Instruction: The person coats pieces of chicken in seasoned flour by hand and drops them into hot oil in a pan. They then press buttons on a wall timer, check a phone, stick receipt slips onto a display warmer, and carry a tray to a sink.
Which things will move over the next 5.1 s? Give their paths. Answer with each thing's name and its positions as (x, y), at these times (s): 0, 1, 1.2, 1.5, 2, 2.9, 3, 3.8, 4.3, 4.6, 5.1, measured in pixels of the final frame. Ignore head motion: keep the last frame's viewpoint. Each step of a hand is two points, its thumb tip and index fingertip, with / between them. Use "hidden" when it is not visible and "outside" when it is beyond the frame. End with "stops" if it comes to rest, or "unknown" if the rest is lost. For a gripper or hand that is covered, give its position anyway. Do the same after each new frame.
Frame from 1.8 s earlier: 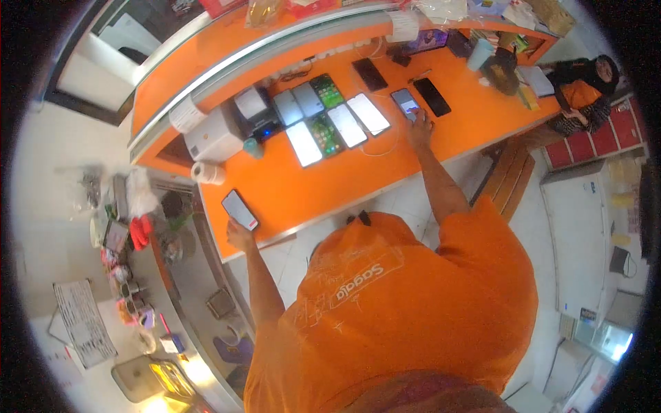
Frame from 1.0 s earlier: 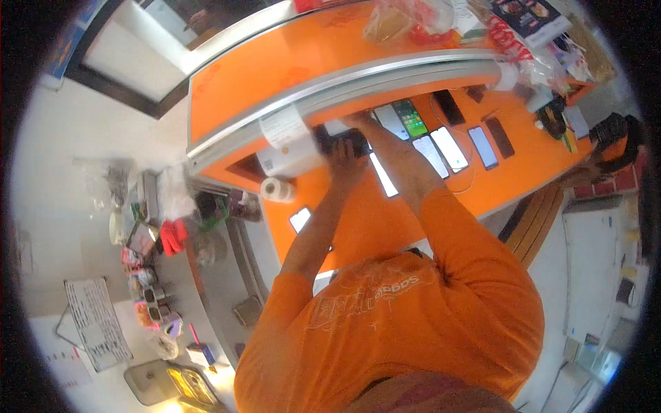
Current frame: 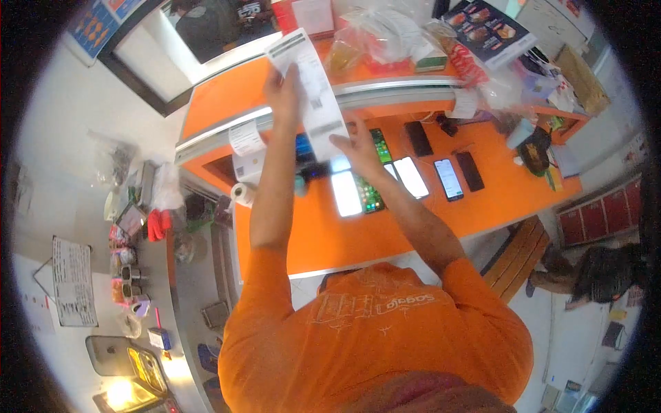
freshly printed white receipt slip: (312, 95) (294, 131) (299, 158) (329, 167) (397, 234) (234, 399) outside hidden hidden hidden hidden
left hand: (298, 71)/(296, 65) (301, 168)/(302, 149) (299, 152)/(283, 124) (315, 135)/(294, 114) (331, 129)/(305, 112) (226, 406)/(228, 399) outside outside outside unknown
right hand: (333, 137)/(341, 117) (313, 140)/(313, 141) (307, 157)/(309, 159) (334, 159)/(331, 159) (404, 232)/(401, 227) (239, 399)/(234, 396) outside unknown

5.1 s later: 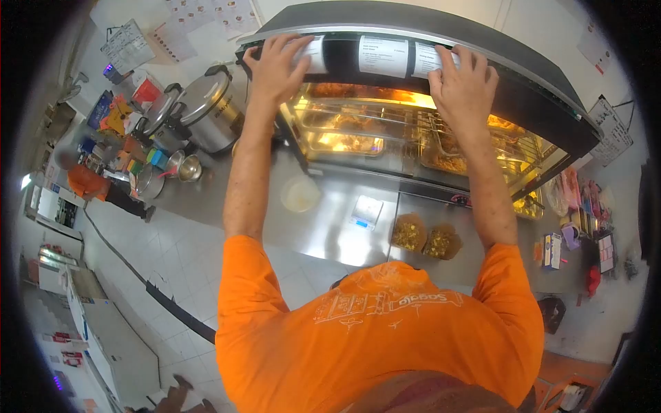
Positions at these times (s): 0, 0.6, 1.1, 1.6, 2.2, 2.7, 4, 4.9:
left hand: (304, 55)/(307, 39) (383, 65)/(372, 32) (316, 340)/(302, 337) (278, 367)/(278, 363) (195, 336)/(197, 338) (210, 357)/(215, 361) (177, 372)/(182, 372) (131, 371)/(133, 370)
right hand: (441, 70)/(444, 47) (460, 171)/(463, 160) (342, 251)/(332, 239) (206, 318)/(199, 312) (149, 296)/(149, 293) (127, 331)/(126, 332) (136, 356)/(138, 357) (108, 337)/(110, 335)

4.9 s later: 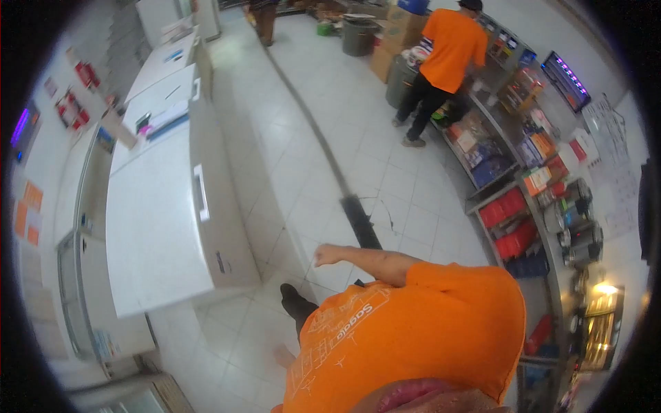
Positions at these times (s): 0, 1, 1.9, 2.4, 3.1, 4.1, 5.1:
left hand: (281, 344)/(282, 341) (257, 164)/(254, 168) (313, 55)/(311, 58) (305, 56)/(302, 60) (346, 34)/(349, 36) (312, 36)/(311, 39) (272, 18)/(271, 20)
right hand: (317, 266)/(321, 262) (348, 172)/(350, 178) (364, 124)/(366, 126) (375, 41)/(376, 43) (328, 60)/(328, 63) (353, 63)/(356, 64) outside

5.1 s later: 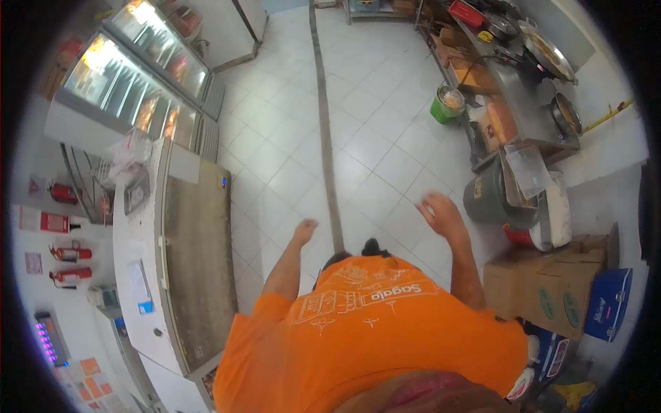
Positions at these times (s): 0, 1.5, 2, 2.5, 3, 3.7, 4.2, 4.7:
red plastic tray: (466, 13) (466, 13) (465, 13) outside outside outside outside outside
left hand: (316, 225)/(315, 225) (360, 38)/(357, 40) (443, 16)/(441, 18) outside outside outside outside outside
right hand: (421, 209)/(426, 208) (466, 22)/(467, 24) (464, 16)/(462, 18) (456, 26)/(454, 29) (424, 22)/(424, 25) outside outside outside

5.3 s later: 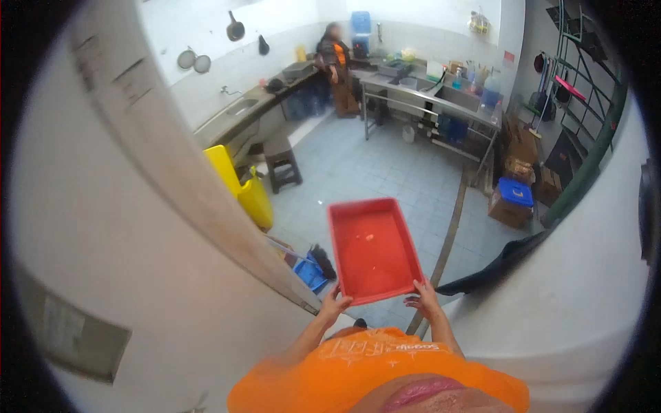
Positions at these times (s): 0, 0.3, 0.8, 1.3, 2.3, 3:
red plastic tray: (375, 250) (430, 153) (449, 89) (451, 73) (459, 83) (425, 49)
left hand: (352, 298)/(346, 281) (401, 204)/(400, 199) (363, 203)/(360, 209) (394, 135)/(394, 131) (415, 84)/(415, 86) (420, 73)/(416, 75)
right hand: (416, 280)/(416, 275) (451, 217)/(446, 216) (466, 120)/(463, 120) (466, 86)/(465, 89) (477, 85)/(478, 87) (445, 76)/(443, 81)

